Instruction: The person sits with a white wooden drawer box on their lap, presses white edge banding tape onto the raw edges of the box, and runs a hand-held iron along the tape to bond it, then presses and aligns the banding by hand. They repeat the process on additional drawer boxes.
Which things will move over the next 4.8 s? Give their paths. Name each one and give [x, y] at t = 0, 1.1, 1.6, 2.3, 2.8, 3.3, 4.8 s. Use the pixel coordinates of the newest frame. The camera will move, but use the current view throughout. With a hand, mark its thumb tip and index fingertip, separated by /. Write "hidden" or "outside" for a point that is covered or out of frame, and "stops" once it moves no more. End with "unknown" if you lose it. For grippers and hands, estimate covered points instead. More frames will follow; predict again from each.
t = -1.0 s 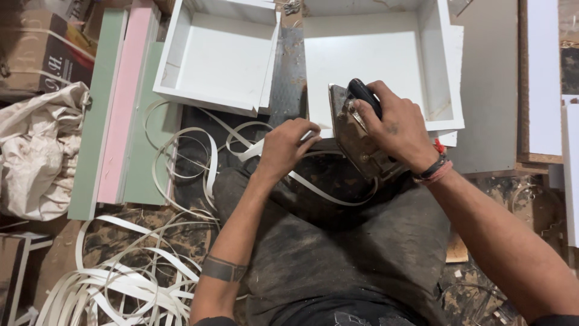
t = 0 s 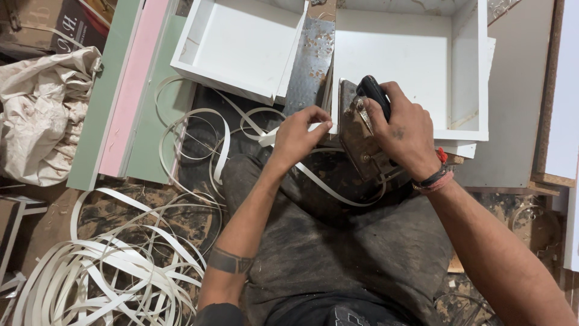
metal clothes iron with black handle: [366, 129] [445, 128] [500, 136] [398, 132] [537, 152] [488, 242] [484, 240]
left hand: [331, 122]/[328, 120] [340, 135]/[339, 128] [339, 134]/[339, 127] [329, 129]/[327, 109] [339, 135]/[339, 125] [336, 135]/[335, 123] [419, 152]/[424, 104]
right hand: [367, 101]/[379, 94] [438, 107]/[451, 96] [494, 106]/[507, 99] [371, 108]/[385, 99] [539, 124]/[544, 121] [467, 217]/[474, 212] [442, 107]/[442, 80]

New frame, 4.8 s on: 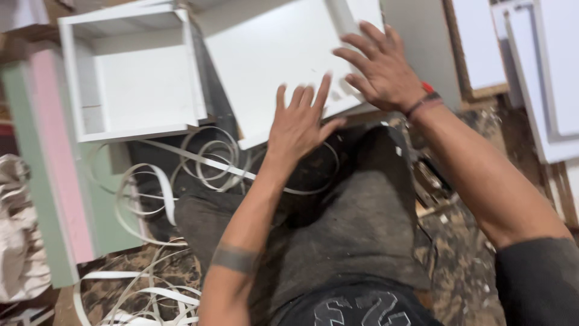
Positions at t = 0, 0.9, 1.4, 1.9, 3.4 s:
large white wooden drawer box: [280, 56] [281, 48] [295, 44] [296, 51] [285, 48]
white edge banding tape: [233, 169] [233, 169] [233, 169] [226, 180] [273, 162]
left hand: [342, 123]/[323, 75] [278, 140]/[263, 121] [211, 76]/[164, 38] [266, 190]/[267, 171] [273, 162]/[271, 146]
right hand: [336, 74]/[326, 44] [352, 70]/[351, 32] [287, 186]/[298, 140] [376, 83]/[386, 64] [300, 125]/[300, 103]

